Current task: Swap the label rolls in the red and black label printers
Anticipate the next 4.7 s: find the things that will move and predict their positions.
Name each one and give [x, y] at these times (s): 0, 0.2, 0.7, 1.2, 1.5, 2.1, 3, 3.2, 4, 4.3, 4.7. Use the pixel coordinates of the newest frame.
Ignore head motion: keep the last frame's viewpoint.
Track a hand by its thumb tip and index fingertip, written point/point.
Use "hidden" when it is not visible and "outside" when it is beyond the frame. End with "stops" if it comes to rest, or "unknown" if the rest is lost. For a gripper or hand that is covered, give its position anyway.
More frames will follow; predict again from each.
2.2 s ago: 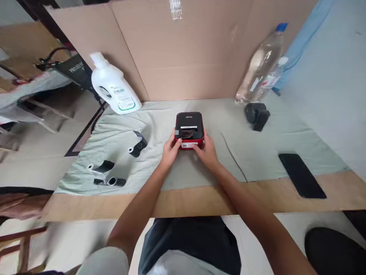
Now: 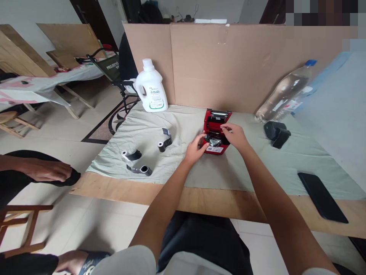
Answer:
label roll with long black patterned strip: [215, 137] [215, 136] [218, 127] [151, 140] [144, 149] [147, 152] stops
label roll with short black strip: [165, 142] [165, 142] [165, 142] [165, 142] [165, 142] [173, 136] [215, 133] [215, 133] hidden hidden hidden
left hand: [208, 144]/[207, 135] [208, 144]/[207, 135] [208, 144]/[206, 132] [209, 144]/[204, 131] [209, 143]/[204, 132] [208, 144]/[205, 134] [209, 148]/[216, 142] [208, 147]/[216, 142] [211, 147]/[218, 142] [209, 144]/[207, 131] [207, 145]/[206, 134]
right hand: [223, 128]/[218, 127] [217, 133]/[212, 133] [216, 127]/[218, 126] [152, 142]/[147, 139] [147, 151]/[141, 150] [175, 141]/[172, 134] [215, 132]/[211, 129] [214, 131]/[212, 129] [227, 133]/[226, 127] [227, 133]/[226, 125] [226, 133]/[228, 124]

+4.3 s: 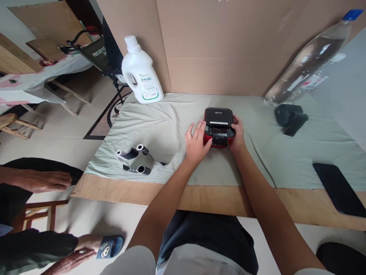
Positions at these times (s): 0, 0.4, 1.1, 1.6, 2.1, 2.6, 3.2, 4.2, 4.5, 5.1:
red label printer with black lid: [219, 127] [219, 127] [177, 110] [151, 100] [154, 104] stops
small black label printer: [289, 118] [289, 118] [289, 118] [290, 117] [290, 116] [290, 115] [290, 115] [218, 132] [217, 134] [216, 134]

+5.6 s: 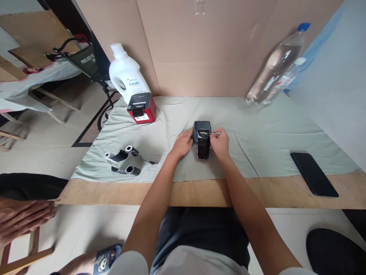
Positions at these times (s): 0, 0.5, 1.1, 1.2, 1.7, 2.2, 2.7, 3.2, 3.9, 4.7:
right hand: [211, 135]/[213, 133] [210, 132]/[210, 130] [210, 132]/[209, 131] [210, 133]/[210, 129] [207, 132]/[206, 125] [207, 132]/[205, 125] [207, 132]/[204, 125] [210, 127]/[208, 123] unknown

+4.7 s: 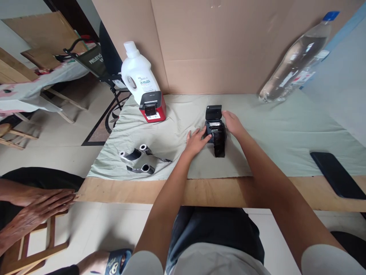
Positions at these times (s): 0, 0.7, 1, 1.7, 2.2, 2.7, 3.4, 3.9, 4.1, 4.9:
label roll with long black patterned strip: [146, 150] [146, 150] [146, 150] [146, 150] [145, 149] [203, 131] [215, 123] [215, 125] stops
white label roll with long black strip: [214, 125] [217, 126] [217, 109] [150, 132] stops
right hand: [223, 109]/[218, 114] [217, 128]/[216, 125] [216, 111]/[217, 106] [149, 135]/[147, 130] [146, 152]/[146, 150] [207, 134]/[206, 128] [217, 120]/[215, 118] [219, 122]/[216, 123] stops

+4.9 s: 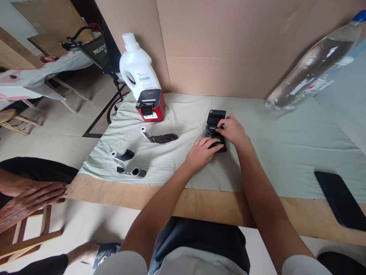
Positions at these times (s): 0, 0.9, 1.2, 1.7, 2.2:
small black label printer: [216, 132] [215, 136] [215, 137] [216, 139] [240, 127]
left hand: [214, 150]/[223, 146] [212, 152]/[222, 148] [213, 152]/[222, 148] [211, 150]/[214, 134] [230, 140]/[231, 121]
right hand: [217, 130]/[217, 128] [223, 125]/[224, 125] [218, 131]/[218, 126] [217, 132]/[219, 126] [236, 134]/[241, 126]

